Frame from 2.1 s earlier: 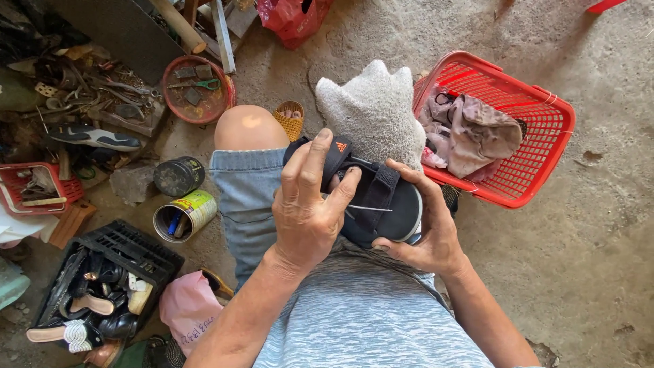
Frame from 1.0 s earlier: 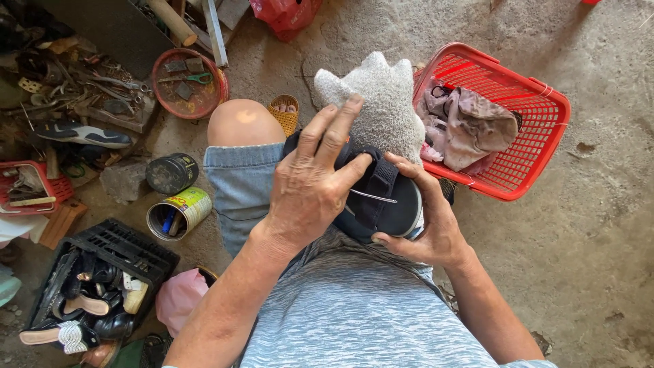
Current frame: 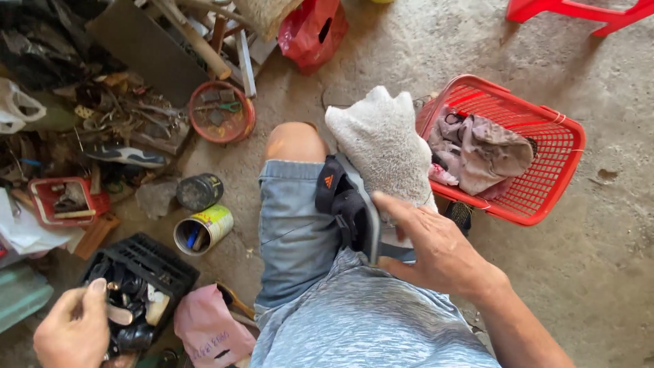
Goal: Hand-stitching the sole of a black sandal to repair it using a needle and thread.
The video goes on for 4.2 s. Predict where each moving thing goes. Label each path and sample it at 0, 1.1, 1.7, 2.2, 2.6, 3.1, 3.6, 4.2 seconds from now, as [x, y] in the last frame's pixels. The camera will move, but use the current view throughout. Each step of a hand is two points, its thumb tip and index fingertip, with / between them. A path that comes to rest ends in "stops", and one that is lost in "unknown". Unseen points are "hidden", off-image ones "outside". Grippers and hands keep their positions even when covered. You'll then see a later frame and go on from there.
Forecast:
black sandal with orange logo: [352, 209] [352, 209] [352, 209] [352, 209] [352, 209] [359, 207] [390, 191] [415, 174]
stitching awl needle: hidden [306, 260] [289, 262] [302, 253] [282, 248] [281, 244] [368, 203] [400, 155]
thin black thread: hidden [373, 225] [371, 220] [418, 199] [414, 201] [410, 288] stops
left hand: [96, 283]/[101, 300] [328, 245]/[317, 210] [315, 243]/[319, 223] [324, 239]/[334, 226] [305, 232]/[310, 216] [277, 267]/[278, 240] [358, 225]/[370, 206] [375, 163]/[358, 174]
right hand: [378, 263]/[380, 197] [381, 207]/[377, 184] [376, 212]/[375, 207] [503, 176]/[506, 190] [550, 191]/[545, 191] [366, 249]/[393, 185] [422, 234]/[431, 162] [442, 209]/[443, 154]

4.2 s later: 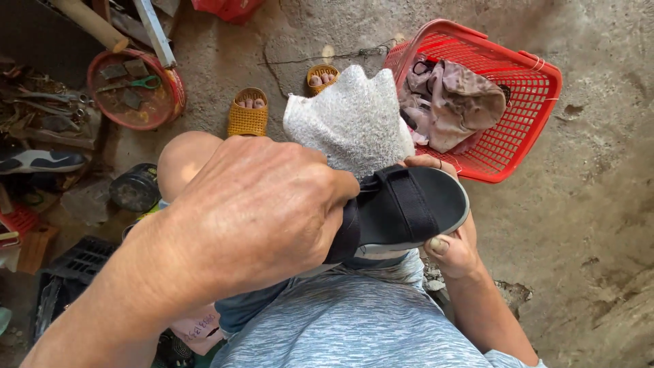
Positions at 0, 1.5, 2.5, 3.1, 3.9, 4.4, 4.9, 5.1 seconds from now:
black sandal with orange logo: [383, 210] [366, 217] [328, 244] [336, 252] [304, 257] [315, 264] [309, 278] [300, 277]
stitching awl needle: [363, 190] [348, 182] [274, 273] [277, 259] hidden hidden [245, 265] [201, 283]
thin black thread: [385, 316] [385, 316] [384, 224] [380, 233] [350, 230] [324, 228] [392, 213] [231, 255]
left hand: [332, 207]/[313, 219] [316, 184]/[323, 201] [273, 274]/[297, 247] [268, 264]/[291, 246] [262, 261]/[274, 251] [293, 273]/[283, 245] [274, 277]/[225, 287] [225, 297]/[188, 308]
right hand: [417, 249]/[415, 161] [412, 243]/[405, 156] [332, 281]/[350, 246] [357, 280]/[340, 248] [370, 223]/[374, 204] [343, 252]/[335, 234] [330, 268]/[323, 242] [341, 249]/[325, 242]

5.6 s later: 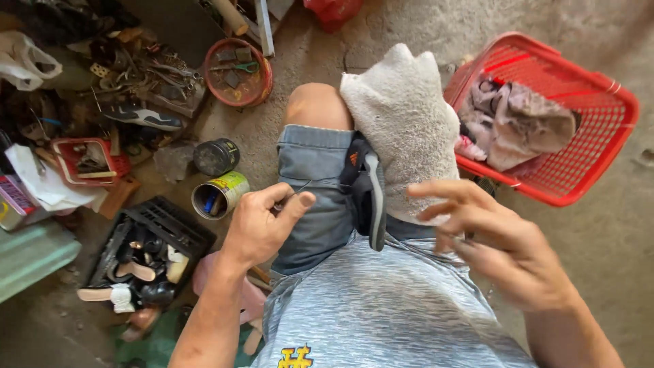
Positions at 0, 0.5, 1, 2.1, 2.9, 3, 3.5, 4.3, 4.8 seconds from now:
black sandal with orange logo: [366, 192] [362, 202] [363, 204] [385, 173] [387, 164] [388, 167] [391, 175] [378, 182] [388, 190]
stitching awl needle: [286, 201] [305, 201] [288, 195] [400, 216] [395, 187] [358, 195] [345, 211] [323, 238] [356, 237]
thin black thread: [322, 182] [329, 184] [318, 175] [382, 179] [385, 172] [378, 179] [271, 214] [455, 203] [445, 207]
left hand: [310, 198]/[280, 219] [318, 199]/[296, 215] [323, 191]/[306, 144] [378, 208]/[391, 182] [387, 173]/[388, 168] [382, 186]/[382, 187] [159, 244]/[151, 259] [347, 224]/[356, 212] [374, 219]/[383, 211]
right hand: [457, 235]/[435, 243] [339, 179]/[340, 161] [335, 174]/[337, 166] [441, 171]/[423, 159] [433, 171]/[418, 157] [428, 171]/[416, 154] [423, 187]/[418, 160] [596, 187]/[553, 215] [425, 241]/[470, 237]

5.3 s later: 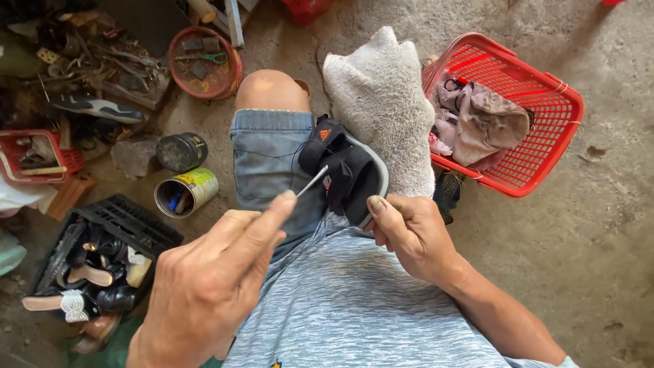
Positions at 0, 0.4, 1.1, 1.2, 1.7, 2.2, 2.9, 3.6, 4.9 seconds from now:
black sandal with orange logo: [345, 172] [347, 173] [358, 152] [359, 152] [361, 154] [334, 157] [345, 159] [329, 180] [334, 179]
stitching awl needle: [301, 191] [324, 188] [326, 142] [329, 136] [355, 139] [312, 181] [321, 169] hidden [283, 198]
thin black thread: [271, 153] [271, 153] [271, 153] [271, 153] [271, 153] [439, 169] [438, 171] [488, 126] [438, 165]
left hand: [277, 237]/[293, 199] [321, 206]/[333, 182] [317, 167]/[320, 162] [315, 159]/[314, 162] [324, 150]/[333, 157] [307, 188]/[326, 165] [310, 174]/[337, 158] [304, 176]/[313, 168] [302, 197]/[263, 201]
right hand: [375, 202]/[377, 241] [376, 203]/[379, 242] [393, 167]/[391, 221] [395, 165]/[394, 220] [399, 170]/[400, 220] [342, 199]/[361, 175] [377, 179]/[372, 159] [453, 157]/[459, 147] [359, 182]/[359, 156]

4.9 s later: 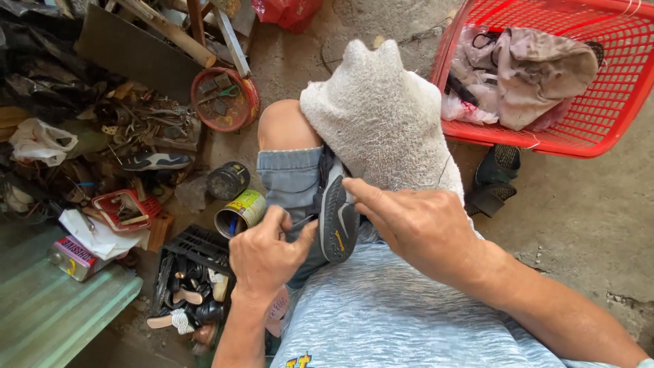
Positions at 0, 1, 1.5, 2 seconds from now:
stitching awl needle: [298, 227] [261, 251] [277, 227] hidden
thin black thread: [441, 176] hidden hidden [391, 218]
left hand: [315, 224]/[281, 233] [279, 240]/[270, 223] [293, 222]/[277, 203] [316, 213]/[294, 192]
right hand: [362, 207]/[353, 182] [336, 241]/[357, 171] [385, 243]/[400, 193] [464, 235]/[469, 210]

